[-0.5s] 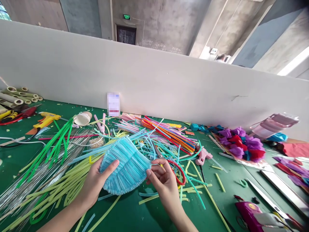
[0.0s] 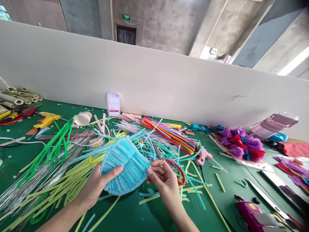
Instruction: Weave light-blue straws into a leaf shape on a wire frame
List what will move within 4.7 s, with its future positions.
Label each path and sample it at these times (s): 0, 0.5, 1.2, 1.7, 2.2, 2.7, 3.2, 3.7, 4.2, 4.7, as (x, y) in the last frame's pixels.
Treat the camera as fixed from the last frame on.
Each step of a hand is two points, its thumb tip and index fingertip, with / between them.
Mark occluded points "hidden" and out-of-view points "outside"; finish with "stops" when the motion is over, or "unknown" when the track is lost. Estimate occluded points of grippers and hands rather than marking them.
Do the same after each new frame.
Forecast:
light-blue woven leaf on wire frame: (125, 167) (124, 167) (128, 172) (127, 171) (127, 171) (127, 172) (125, 168) (124, 168) (122, 158) (116, 158)
left hand: (123, 165)/(124, 161) (122, 166)/(123, 160) (125, 171)/(127, 161) (124, 169)/(126, 160) (124, 169)/(126, 160) (125, 168)/(125, 156) (122, 165)/(122, 156) (121, 164)/(120, 154) (114, 158)/(116, 148) (108, 155)/(112, 150)
right hand: (149, 170)/(153, 167) (149, 170)/(153, 167) (149, 169)/(150, 175) (152, 166)/(150, 171) (152, 166)/(151, 173) (150, 168)/(151, 175) (152, 165)/(152, 171) (149, 168)/(149, 174) (139, 177)/(140, 182) (163, 169)/(167, 163)

